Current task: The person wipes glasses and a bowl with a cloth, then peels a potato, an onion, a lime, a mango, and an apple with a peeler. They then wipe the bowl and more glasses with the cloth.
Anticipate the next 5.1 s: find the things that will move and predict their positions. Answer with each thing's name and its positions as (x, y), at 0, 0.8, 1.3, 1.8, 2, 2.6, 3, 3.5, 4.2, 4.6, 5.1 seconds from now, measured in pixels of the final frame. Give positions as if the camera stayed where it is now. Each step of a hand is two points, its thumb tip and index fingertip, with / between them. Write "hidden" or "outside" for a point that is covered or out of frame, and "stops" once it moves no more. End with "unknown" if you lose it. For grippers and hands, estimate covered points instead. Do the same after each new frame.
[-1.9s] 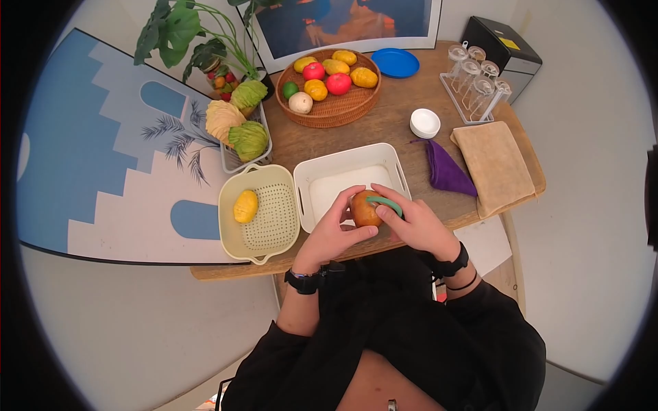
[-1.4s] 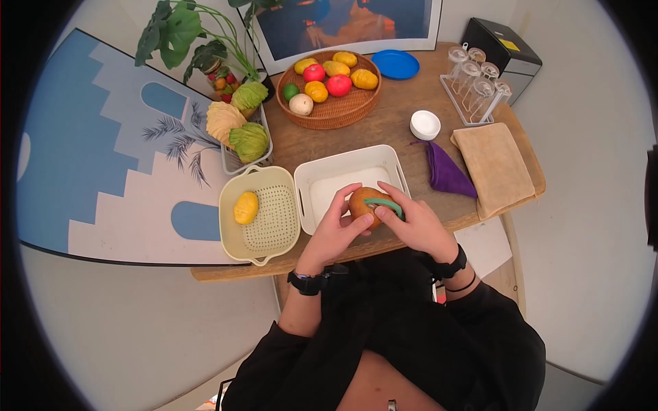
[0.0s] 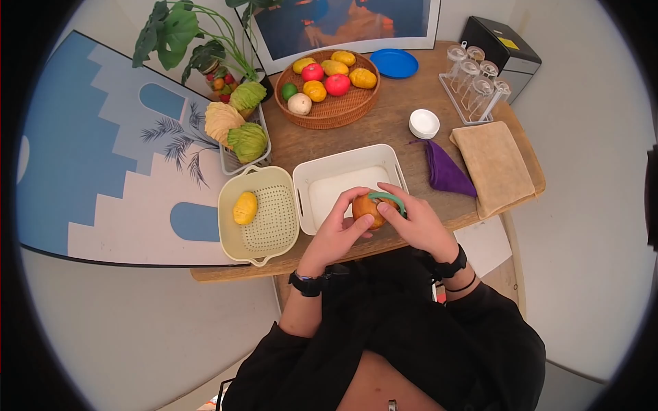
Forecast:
left hand: (372, 225)/(364, 188) (375, 221)/(362, 187) (376, 227)/(365, 190) (369, 213)/(365, 191) (375, 222)/(363, 184) (378, 227)/(359, 183) (367, 209)/(363, 188) (370, 214)/(358, 183) (364, 205)/(358, 189) (358, 201)/(353, 185) (369, 210)/(357, 182)

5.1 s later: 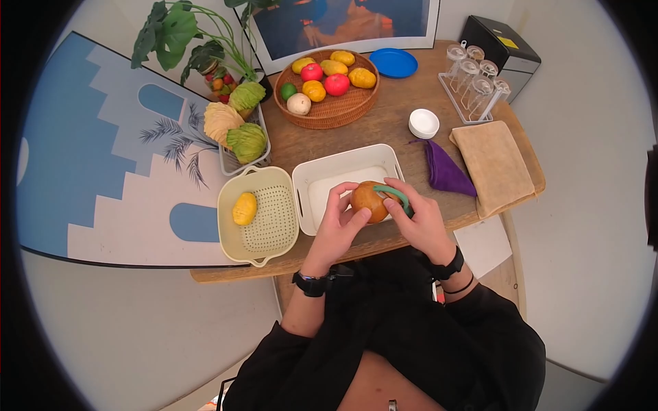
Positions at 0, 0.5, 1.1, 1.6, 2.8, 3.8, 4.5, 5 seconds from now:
brown pear: (370, 201) (369, 202) (368, 210) (363, 202) (353, 204) stops
green peeler: (396, 193) (397, 191) (395, 191) (393, 186) (397, 180) (378, 191) (411, 160) (409, 184)
left hand: (369, 211)/(356, 182) (373, 218)/(360, 185) (378, 230)/(366, 190) (370, 220)/(354, 181) (327, 199)/(366, 195) (361, 212)/(342, 188) (354, 208)/(346, 180) (355, 221)/(351, 191)
right hand: (388, 202)/(388, 180) (388, 204)/(387, 182) (388, 202)/(386, 185) (386, 199)/(390, 176) (391, 191)/(392, 159) (381, 193)/(383, 165) (399, 180)/(398, 164) (406, 197)/(402, 186)

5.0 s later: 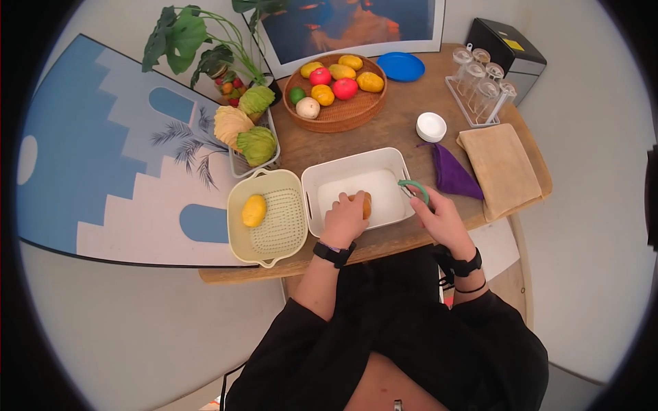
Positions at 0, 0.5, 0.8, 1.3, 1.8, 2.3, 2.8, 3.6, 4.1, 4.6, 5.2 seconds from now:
brown pear: (364, 206) (277, 215) (279, 210) (281, 202) stops
green peeler: (415, 187) (415, 192) (405, 195) (414, 192) (412, 189) (400, 182) (367, 222) (373, 209) (380, 204) stops
white onion: (307, 108) (307, 108) (307, 108) (316, 100) (322, 95) (369, 196) (350, 208) (357, 208) (361, 203) (359, 203) (362, 209)
left hand: (363, 224)/(359, 194) (288, 229)/(266, 198) (314, 213)/(296, 180) (330, 110)/(316, 92) (328, 108)/(321, 84) (363, 191)/(357, 173) (331, 194)/(360, 193) (337, 200)/(362, 196) (340, 197)/(365, 194) (335, 193)/(364, 189) (342, 204)/(366, 198)
right hand: (412, 201)/(409, 189) (415, 203)/(409, 193) (406, 208)/(403, 198) (412, 201)/(406, 191) (408, 198)/(404, 191) (396, 195)/(396, 172) (368, 230)/(364, 199) (371, 217)/(374, 189) (376, 214)/(380, 186) stops

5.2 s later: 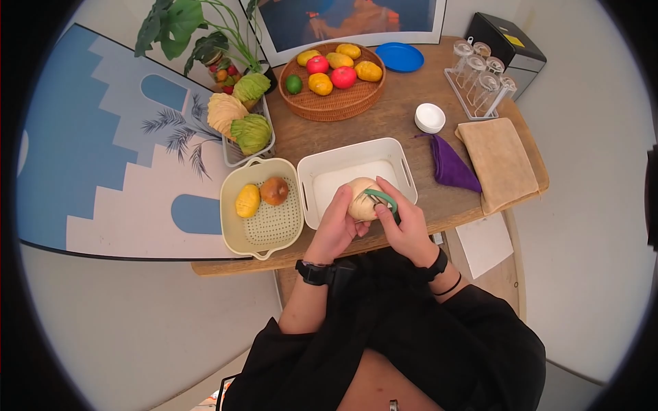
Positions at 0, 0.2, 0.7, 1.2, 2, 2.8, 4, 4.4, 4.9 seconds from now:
green peeler: (382, 197) (388, 195) (387, 196) (378, 209) (385, 201) (376, 214) (380, 218) (386, 206) (389, 208)
right hand: (379, 207)/(380, 179) (381, 206)/(384, 177) (382, 207)/(383, 181) (378, 215)/(375, 186) (382, 210)/(377, 182) (371, 219)/(375, 184) (371, 223)/(377, 179) (376, 216)/(377, 175) (379, 218)/(374, 186)

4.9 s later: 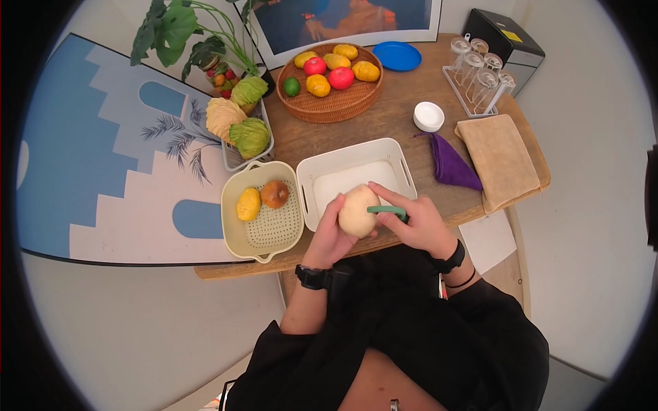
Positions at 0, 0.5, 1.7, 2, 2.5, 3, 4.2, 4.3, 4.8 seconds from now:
green peeler: (388, 210) (380, 212) (382, 213) (390, 210) (373, 227) (390, 208) (394, 209) (381, 222) (389, 210)
white onion: (359, 212) (359, 203) (361, 205) (362, 237) (359, 199) (363, 239) (361, 202) (362, 196) (361, 211)
left hand: (339, 197)/(368, 192) (339, 194)/(360, 186) (331, 191)/(360, 183) (346, 219)/(370, 208) (324, 189)/(360, 181) (337, 218)/(372, 211) (336, 194)/(368, 184) (335, 189)/(362, 177) (343, 206)/(364, 187)
right hand: (378, 220)/(372, 188) (372, 221)/(376, 177) (374, 220)/(377, 175) (380, 218)/(367, 196) (368, 231)/(372, 181) (382, 217)/(371, 184) (382, 217)/(378, 178) (375, 225)/(378, 176) (380, 216)/(377, 175)

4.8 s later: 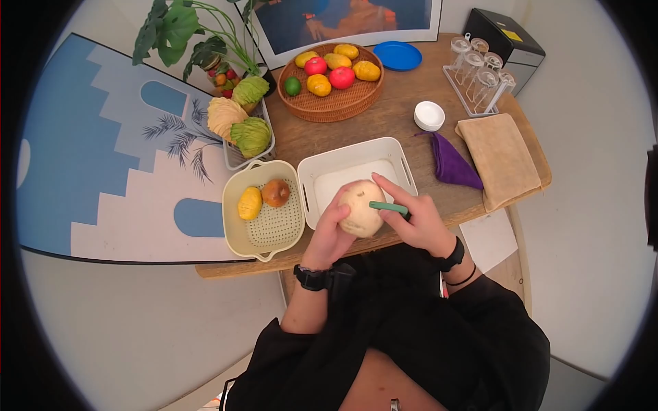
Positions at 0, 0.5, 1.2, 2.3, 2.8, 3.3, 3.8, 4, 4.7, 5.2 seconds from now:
green peeler: (390, 208) (384, 217) (387, 212) (388, 206) (380, 211) (379, 216) (381, 213) (387, 209) (380, 209) (392, 197)
white onion: (362, 209) (356, 200) (364, 240) (356, 224) (356, 214) (361, 203) (358, 214) (359, 235) (359, 207) (361, 207)
left hand: (344, 204)/(364, 185) (330, 197)/(357, 183) (346, 233)/(373, 211) (338, 210)/(371, 205) (332, 198)/(360, 189) (330, 194)/(362, 186) (331, 196)/(359, 188) (341, 217)/(370, 206) (334, 193)/(358, 184) (334, 196)/(364, 187)
right hand: (380, 214)/(377, 173) (376, 219)/(373, 181) (379, 220)/(366, 196) (375, 224)/(363, 192) (371, 220)/(369, 177) (372, 220)/(367, 181) (373, 220)/(368, 178) (378, 217)/(364, 188) (374, 217)/(372, 176) (380, 212)/(372, 183)

